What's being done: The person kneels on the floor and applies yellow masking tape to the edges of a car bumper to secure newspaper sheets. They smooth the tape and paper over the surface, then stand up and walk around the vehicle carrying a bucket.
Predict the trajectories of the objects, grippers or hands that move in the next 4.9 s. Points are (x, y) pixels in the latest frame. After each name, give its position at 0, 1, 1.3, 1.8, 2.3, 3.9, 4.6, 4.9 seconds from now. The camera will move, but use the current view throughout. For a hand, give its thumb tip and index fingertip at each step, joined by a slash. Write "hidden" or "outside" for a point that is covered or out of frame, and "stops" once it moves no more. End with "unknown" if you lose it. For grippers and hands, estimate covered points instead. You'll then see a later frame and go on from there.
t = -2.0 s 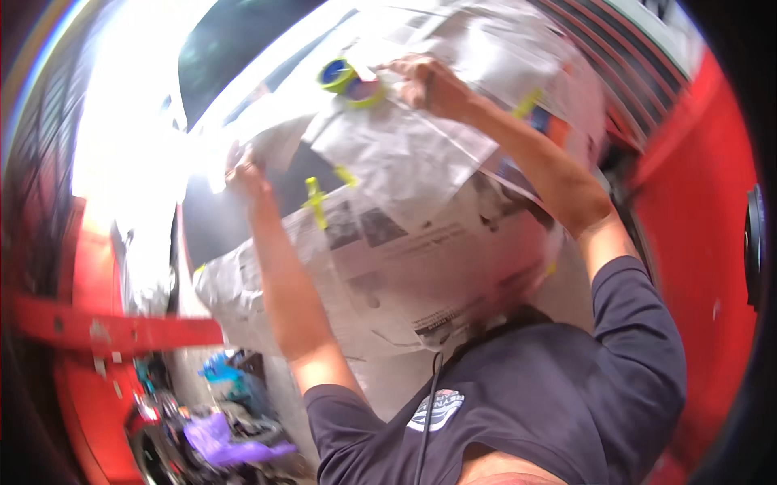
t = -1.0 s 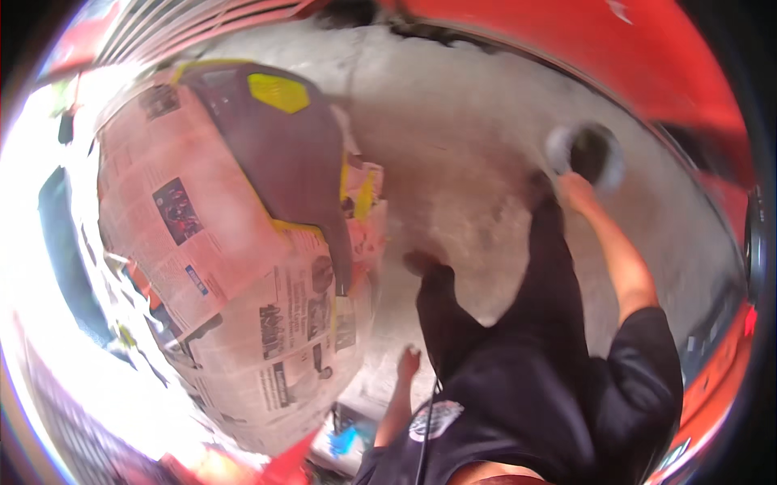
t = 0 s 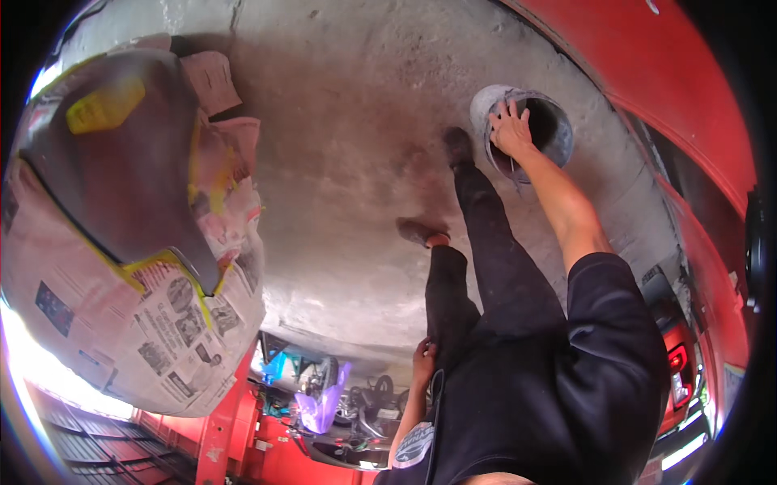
gray plastic bucket: (524, 131) (437, 224) (360, 298) (313, 351) (287, 352) (183, 311) (143, 295) (126, 289)
left hand: (433, 343)/(429, 335) (419, 361)/(422, 356) (354, 446)/(357, 439) outside (327, 410)/(325, 404) (193, 345)/(194, 342) (172, 324)/(172, 323) (134, 323)/(133, 321)
right hand: (496, 131)/(494, 112) (448, 201)/(455, 209) (348, 279)/(354, 285) (300, 339)/(303, 340) (286, 344)/(287, 345) (188, 316)/(189, 318) (141, 297)/(141, 299) (122, 289)/(123, 291)

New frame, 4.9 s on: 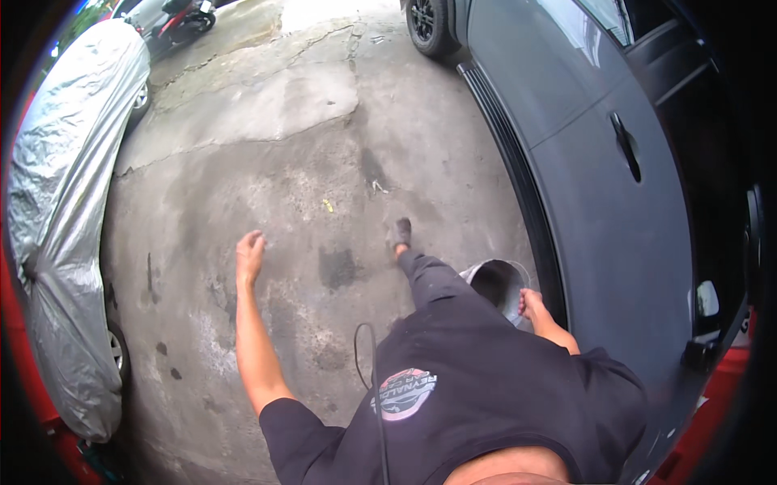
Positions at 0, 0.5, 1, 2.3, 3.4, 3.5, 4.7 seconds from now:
gray plastic bucket: (495, 289) (437, 162) (404, 72) (374, 11) hidden hidden hidden
left hand: (260, 243)/(260, 236) (258, 233)/(260, 234) (226, 75)/(228, 77) (256, 22)/(254, 26) (390, 33)/(388, 35) (392, 37)/(390, 39) (500, 261)/(498, 256)
right hand: (521, 291)/(521, 295) (465, 166)/(464, 167) (430, 68)/(427, 68) (382, 11)/(381, 13) (375, 45)/(379, 49) (379, 52)/(383, 55) (465, 405)/(463, 408)

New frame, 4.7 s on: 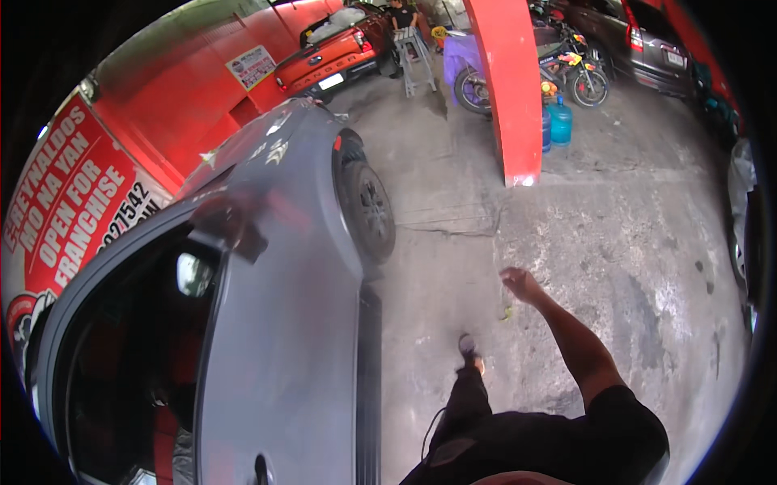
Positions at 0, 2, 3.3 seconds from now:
left hand: (424, 410)/(425, 414) (346, 139)/(348, 140) (286, 135)/(287, 137)
right hand: (506, 285)/(505, 280) (387, 98)/(389, 98) (291, 100)/(290, 101)

